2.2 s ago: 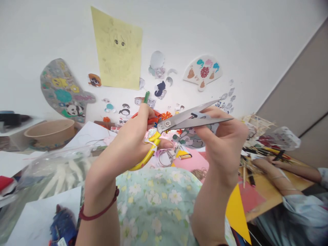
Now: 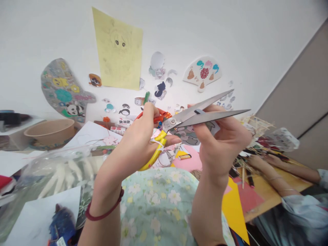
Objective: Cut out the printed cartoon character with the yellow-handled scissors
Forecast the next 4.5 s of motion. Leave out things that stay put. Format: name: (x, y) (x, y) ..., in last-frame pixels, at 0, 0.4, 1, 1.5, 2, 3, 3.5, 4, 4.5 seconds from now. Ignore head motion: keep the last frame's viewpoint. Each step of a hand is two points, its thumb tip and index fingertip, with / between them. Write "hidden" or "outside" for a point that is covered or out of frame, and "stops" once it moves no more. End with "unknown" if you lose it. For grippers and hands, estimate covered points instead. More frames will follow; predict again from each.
yellow and red handled scissors: (169, 124) (167, 122) (169, 122) (171, 122) (172, 121) stops
printed green cartoon character paper: (195, 131) (190, 128) (191, 128) (193, 129) (194, 128) (193, 124) (194, 127) (190, 126) (182, 111)
left hand: (173, 137)/(161, 122) (172, 135)/(156, 119) (171, 135)/(157, 119) (172, 136)/(159, 120) (178, 134)/(160, 120) (183, 132)/(159, 120) (180, 132)/(160, 119) (175, 134)/(158, 123) (172, 133)/(156, 118)
right hand: (193, 119)/(197, 112) (196, 117)/(199, 111) (198, 115)/(199, 112) (200, 116)/(203, 113) (200, 114)/(203, 113) (204, 113)/(202, 118) (202, 114)/(206, 110) (202, 112)/(204, 119) (197, 115)/(198, 116)

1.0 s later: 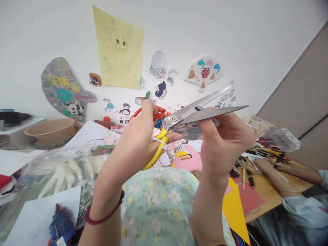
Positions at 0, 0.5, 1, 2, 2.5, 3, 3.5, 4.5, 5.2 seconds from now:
printed green cartoon character paper: (193, 128) (195, 129) (196, 128) (196, 124) (196, 127) (192, 125) (184, 111) (182, 105) (180, 100)
left hand: (173, 135)/(158, 118) (174, 136)/(160, 120) (179, 134)/(161, 120) (185, 132)/(160, 119) (181, 132)/(161, 119) (176, 134)/(159, 123) (173, 133)/(157, 117) (175, 135)/(158, 120) (177, 134)/(159, 123)
right hand: (200, 114)/(202, 112) (202, 116)/(206, 113) (203, 113)/(206, 112) (206, 113)/(205, 117) (205, 113)/(209, 109) (205, 112)/(206, 119) (200, 114)/(200, 115) (202, 114)/(203, 115) (197, 114)/(197, 117)

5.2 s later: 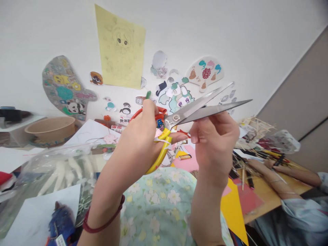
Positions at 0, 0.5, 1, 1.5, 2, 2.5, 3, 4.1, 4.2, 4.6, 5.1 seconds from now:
yellow and red handled scissors: (173, 120) (174, 120) (174, 120) (174, 120) (174, 119) (149, 106) (158, 103) (143, 103) (139, 100) (144, 99) (147, 97)
printed green cartoon character paper: (181, 100) (185, 95) (188, 93) (189, 91) (177, 87) (191, 103) (191, 104) (180, 116) (182, 121) (180, 138) (183, 132)
left hand: (178, 133)/(159, 122) (179, 134)/(159, 123) (178, 139)/(159, 124) (175, 137)/(160, 123) (179, 132)/(157, 120) (168, 116)/(149, 110) (169, 122)/(150, 107) (171, 110)/(151, 105) (168, 109)/(149, 105) (175, 115)/(153, 106) (176, 114)/(150, 107)
right hand: (198, 114)/(198, 117) (192, 113)/(197, 119) (193, 114)/(200, 119) (193, 113)/(200, 118) (197, 111)/(201, 115) (206, 105)/(206, 108) (208, 106)/(209, 108) (187, 109)/(187, 108) (183, 112)/(184, 111) (173, 126)/(174, 124) (173, 120)/(176, 122)

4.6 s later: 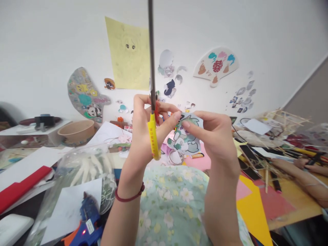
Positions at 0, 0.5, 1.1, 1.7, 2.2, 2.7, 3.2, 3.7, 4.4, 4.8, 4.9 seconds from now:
yellow and red handled scissors: (153, 99) (156, 98) (191, 115) (194, 117) (193, 114) (192, 115) (194, 115) (193, 115) (191, 116) stops
printed green cartoon character paper: (190, 135) (193, 129) (220, 121) (217, 116) (214, 115) (211, 116) (212, 116) (212, 116) (211, 116) (213, 117) (215, 118)
left hand: (184, 113)/(162, 105) (185, 112)/(159, 106) (202, 127)/(177, 112) (200, 128)/(181, 114) (199, 126)/(181, 113) (199, 127)/(181, 115) (201, 126)/(183, 116) (202, 124)/(182, 116) (195, 125)/(179, 118) (201, 127)/(177, 117) (201, 127)/(177, 117)
right hand: (183, 124)/(183, 122) (182, 118)/(185, 120) (220, 104)/(219, 112) (218, 106)/(219, 116) (213, 105)/(211, 109) (213, 105)/(207, 112) (214, 105)/(205, 115) (215, 105)/(207, 114) (212, 105)/(210, 111) (215, 105)/(211, 114) (216, 105)/(212, 116)

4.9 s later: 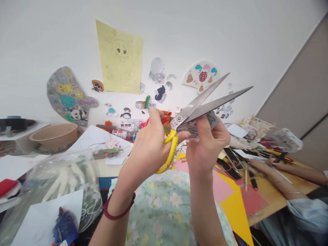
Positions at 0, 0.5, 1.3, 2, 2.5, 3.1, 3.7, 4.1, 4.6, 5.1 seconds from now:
yellow and red handled scissors: (177, 122) (176, 121) (158, 104) (145, 107) (147, 112) (146, 127) (150, 136) stops
printed green cartoon character paper: (198, 124) (203, 126) (188, 134) (186, 117) (196, 111) (235, 110) (229, 114) (236, 116) (237, 115) (239, 116)
left hand: (188, 132)/(166, 123) (184, 133)/(160, 124) (179, 121)/(156, 116) (173, 115)/(148, 116) (175, 114)/(150, 118) (151, 142)/(138, 124) (150, 150)/(139, 137) (150, 145)/(140, 139) (148, 145)/(141, 140) (146, 145)/(139, 140)
right hand: (200, 113)/(197, 122) (202, 113)/(202, 118) (176, 128)/(179, 130) (191, 120)/(189, 98) (176, 115)/(177, 114) (216, 114)/(216, 112) (208, 121)/(214, 117) (212, 121)/(219, 120) (214, 119)/(221, 117) (216, 119)/(227, 116)

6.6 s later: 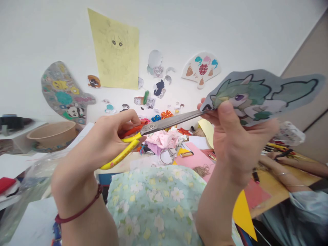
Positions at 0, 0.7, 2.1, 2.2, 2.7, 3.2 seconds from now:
yellow and red handled scissors: (148, 128) (148, 128) (154, 91) (156, 94) (179, 104) (191, 113)
printed green cartoon character paper: (251, 97) (251, 96) (205, 96) (204, 98) (226, 93) (236, 96)
left hand: (146, 140)/(137, 134) (144, 139)/(136, 132) (186, 109)/(158, 103) (184, 111)/(157, 104) (199, 118)/(172, 107) (204, 123)/(181, 113)
right hand: (219, 104)/(224, 104) (221, 103)/(224, 103) (188, 103)/(187, 104) (185, 106)/(186, 106) (209, 94)/(200, 96) (217, 93)/(200, 95)

